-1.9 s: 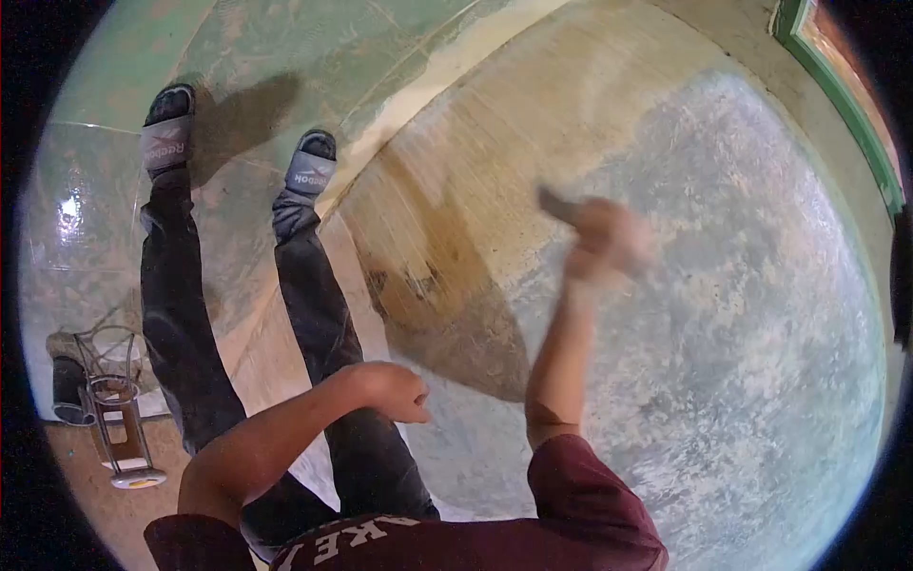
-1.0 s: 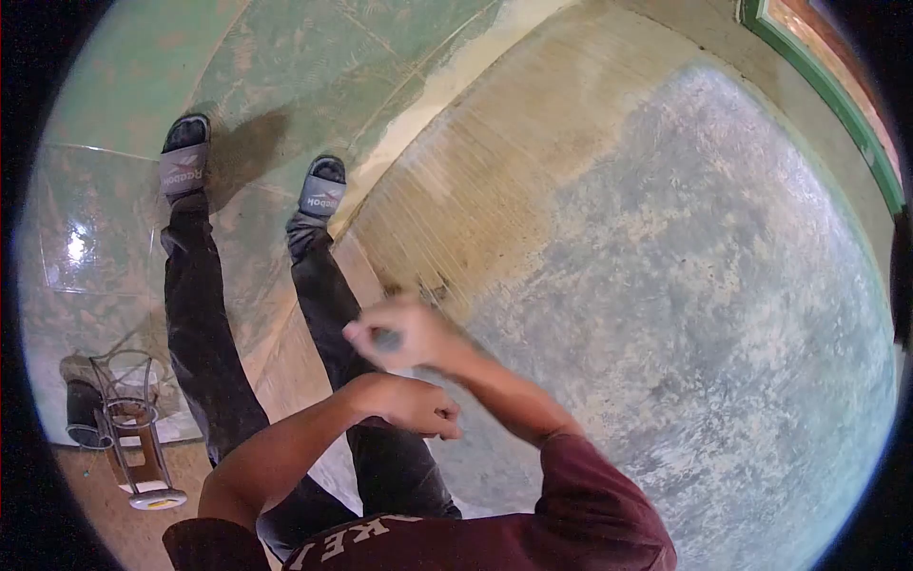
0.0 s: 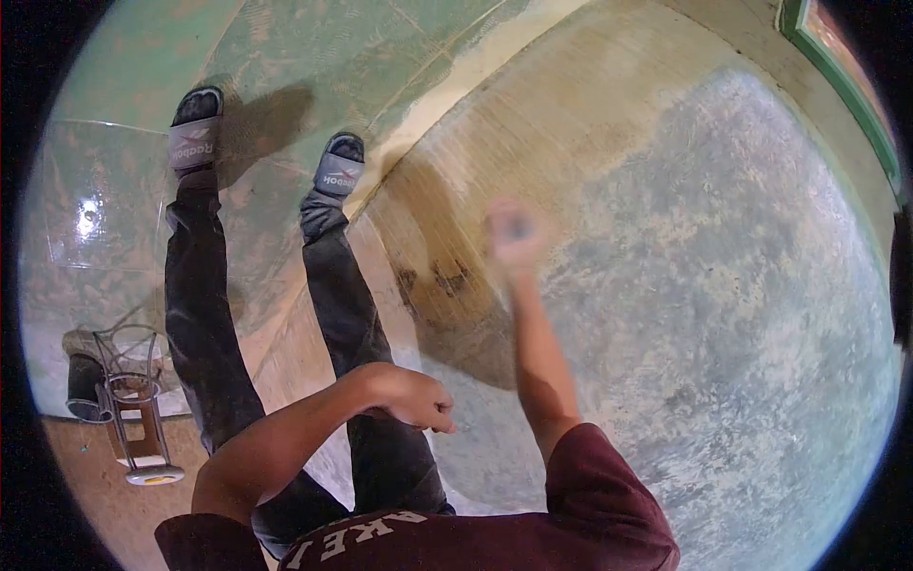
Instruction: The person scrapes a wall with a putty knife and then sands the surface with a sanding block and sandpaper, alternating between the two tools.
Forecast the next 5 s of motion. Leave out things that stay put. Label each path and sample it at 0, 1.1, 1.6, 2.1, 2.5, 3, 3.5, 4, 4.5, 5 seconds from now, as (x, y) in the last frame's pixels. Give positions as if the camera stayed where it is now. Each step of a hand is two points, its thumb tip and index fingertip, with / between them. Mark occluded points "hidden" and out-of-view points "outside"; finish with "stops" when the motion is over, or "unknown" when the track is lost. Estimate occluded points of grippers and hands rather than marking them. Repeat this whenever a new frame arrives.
green-handled putty knife: (516, 227) (508, 307) (577, 296) (573, 253) (571, 261) (575, 231) (576, 268) (576, 251) (564, 248) (554, 239)
left hand: (450, 430)/(427, 425) (494, 304)/(511, 273) (559, 298)/(579, 268) (563, 263)/(569, 244) (555, 249)/(558, 239) (590, 240)/(568, 219) (575, 250)/(565, 237) (580, 247)/(563, 229) (576, 244)/(563, 227) (558, 235)/(548, 227)
right hand: (486, 224)/(483, 232) (527, 338)/(516, 318) (581, 317)/(580, 294) (588, 271)/(574, 261) (582, 259)/(571, 254) (589, 238)/(578, 234) (585, 258)/(575, 256) (578, 250)/(573, 248) (568, 254)/(561, 249) (563, 250)/(554, 244)

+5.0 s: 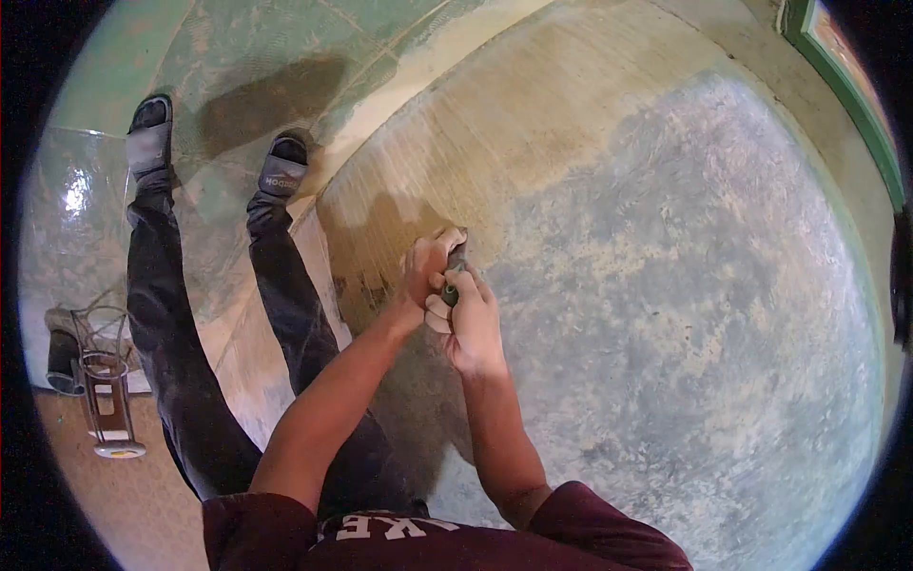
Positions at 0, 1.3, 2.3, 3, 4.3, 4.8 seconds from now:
green-handled putty knife: (455, 266) (454, 276) (443, 280) (449, 302) (442, 289) (446, 313)
left hand: (465, 260)/(458, 250) (459, 252)/(454, 243) (456, 277)/(449, 264) (452, 263)/(448, 261) (448, 272)/(446, 263) (450, 283)/(448, 275)
right hand: (455, 282)/(449, 273) (448, 282)/(443, 277) (437, 290)/(431, 283) (442, 303)/(436, 294) (437, 316)/(431, 308) (431, 316)/(431, 301)

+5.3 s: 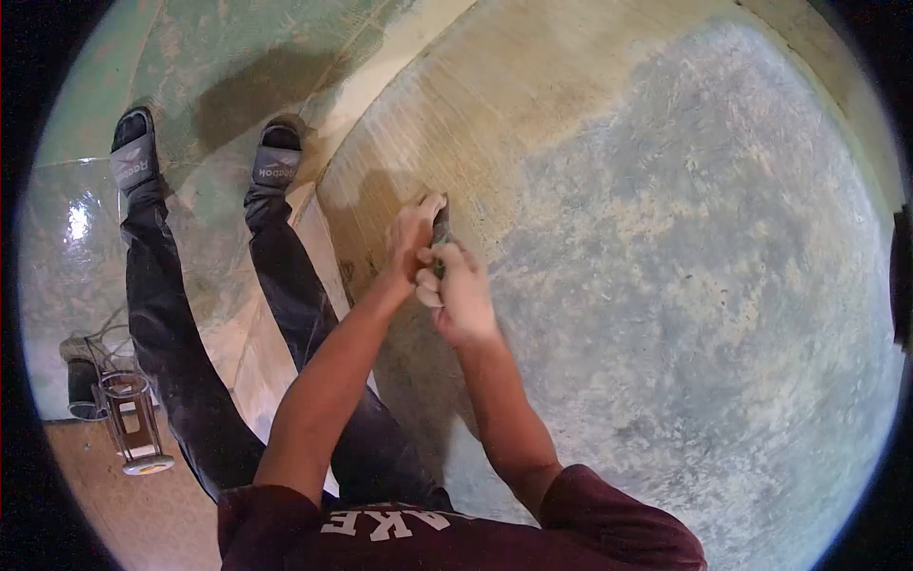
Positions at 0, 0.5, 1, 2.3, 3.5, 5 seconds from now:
green-handled putty knife: (439, 238) (451, 290) (448, 269) (301, 341) (322, 323) (330, 321)
reddish sandpaper piece with pale backing: hidden hidden hidden (264, 270) (450, 292) (451, 246)
left hand: (450, 235)/(451, 229) (452, 272)/(454, 246) (451, 280)/(457, 253) (257, 257)/(247, 256) (465, 306)/(477, 272) (470, 278)/(475, 243)
right hand: (433, 268)/(427, 259) (444, 303)/(443, 289) (447, 297)/(447, 280) (279, 373)/(288, 348) (302, 360)/(307, 331) (308, 357)/(316, 330)

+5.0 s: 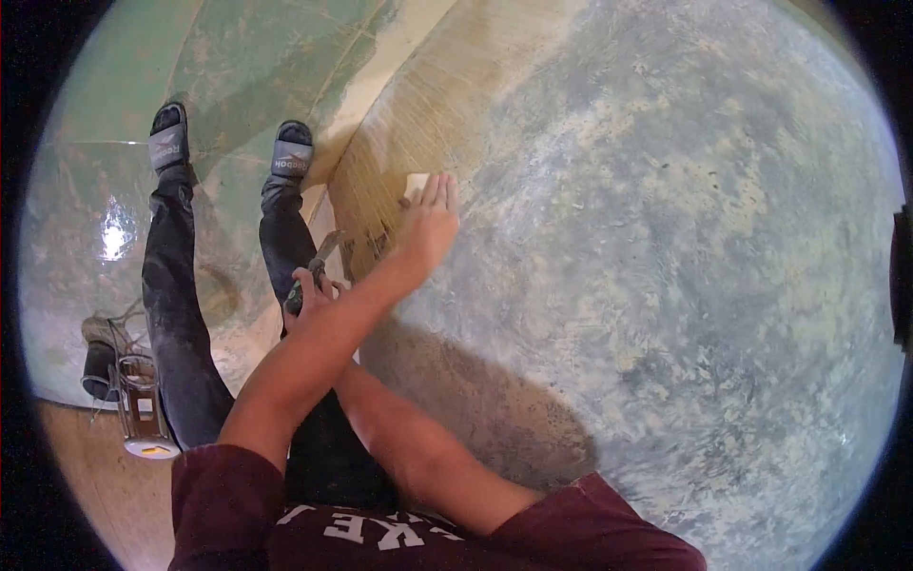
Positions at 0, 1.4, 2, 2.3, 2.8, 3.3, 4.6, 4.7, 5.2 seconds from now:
green-handled putty knife: (314, 268) (312, 269) (302, 281) (301, 287) (300, 289) (306, 270) (291, 266) (293, 268) (299, 290)
reddish sandpaper piece with pale backing: (425, 190) (438, 187) (439, 173) (438, 181) (432, 199) (415, 197) (424, 207) (422, 203) (412, 223)
left hand: (447, 222)/(449, 185) (451, 213)/(457, 174) (445, 199)/(457, 161) (440, 211)/(457, 171) (426, 215)/(441, 184) (395, 190)/(405, 177) (438, 198)/(436, 187) (436, 196)/(433, 183) (424, 229)/(427, 208)
right hand: (291, 304)/(299, 274) (282, 313)/(294, 285) (278, 322)/(290, 297) (276, 326)/(287, 299) (276, 330)/(290, 304) (274, 333)/(288, 307) (262, 312)/(277, 281) (266, 308)/(283, 281) (269, 327)/(285, 300)

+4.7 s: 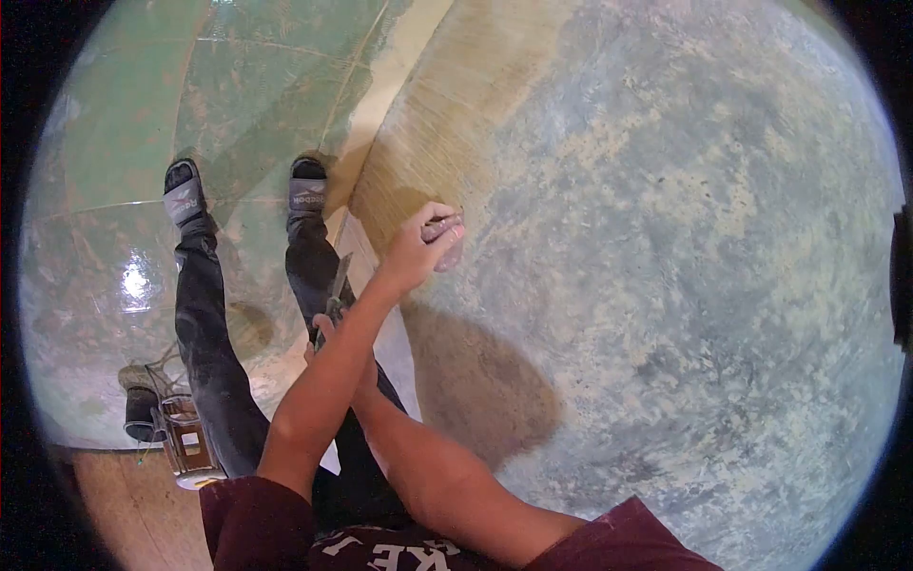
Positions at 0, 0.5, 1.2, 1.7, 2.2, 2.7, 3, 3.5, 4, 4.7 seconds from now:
green-handled putty knife: (334, 304) (340, 321) (352, 321) (350, 315) (354, 309) (352, 311) (352, 314) (353, 313) (362, 313) (363, 289)
reddish sandpaper piece with pale backing: (447, 237) (440, 255) (453, 238) (458, 237) (454, 215) (455, 221) (453, 204) (455, 238) (454, 234) (456, 190)
left hand: (458, 230)/(453, 217) (451, 259)/(450, 239) (467, 250)/(474, 219) (470, 256)/(478, 220) (470, 239)/(476, 202) (476, 245)/(480, 210) (474, 231)/(476, 196) (474, 254)/(476, 221) (472, 248)/(473, 212) (468, 216)/(467, 176)
right hand: (315, 344)/(326, 317) (319, 359)/(329, 332) (331, 355)/(341, 331) (330, 352)/(340, 326) (331, 347)/(340, 323) (330, 347)/(340, 323) (330, 350)/(341, 328) (331, 350)/(341, 326) (352, 359)/(366, 326) (381, 361)/(365, 329)

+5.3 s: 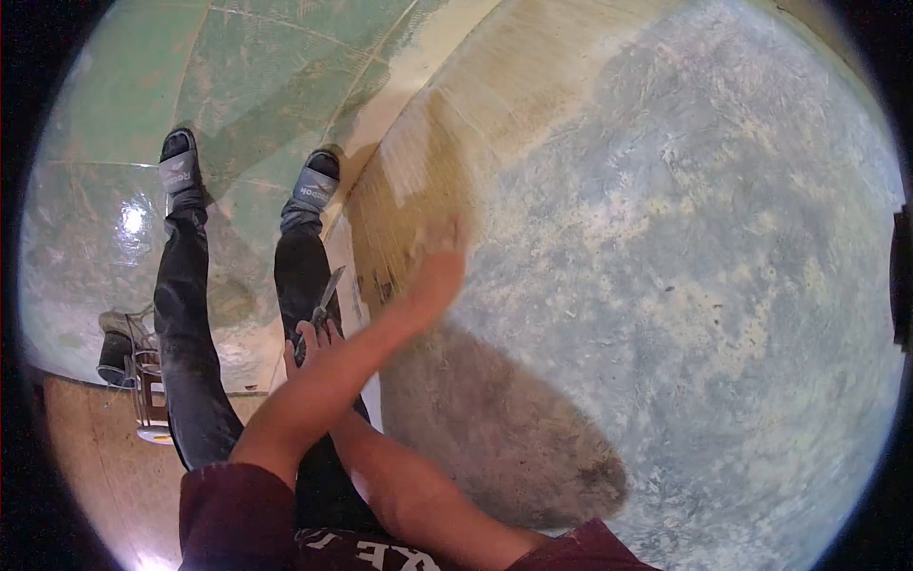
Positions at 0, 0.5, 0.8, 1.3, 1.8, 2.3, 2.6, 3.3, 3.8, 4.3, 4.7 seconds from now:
green-handled putty knife: (320, 313) (323, 308) (326, 311) (351, 280) (300, 340) (384, 463) (465, 544) (402, 530) (393, 513) hidden (556, 464)
reddish sandpaper piece with pale backing: (439, 236) (433, 209) (441, 219) (454, 201) (261, 435) hidden hidden hidden hidden hidden hidden
left hand: (452, 254)/(452, 219) (454, 248)/(458, 207) (450, 249)/(456, 204) (456, 235)/(462, 197) (253, 444)/(249, 417) unknown
right hand: (295, 346)/(307, 322) (294, 342)/(308, 319) (304, 352)/(315, 326) (307, 343)/(324, 323) (284, 345)/(302, 328) (356, 499)/(366, 478) (436, 560)/(439, 542) (388, 536)/(384, 523) (384, 523)/(384, 505) unknown

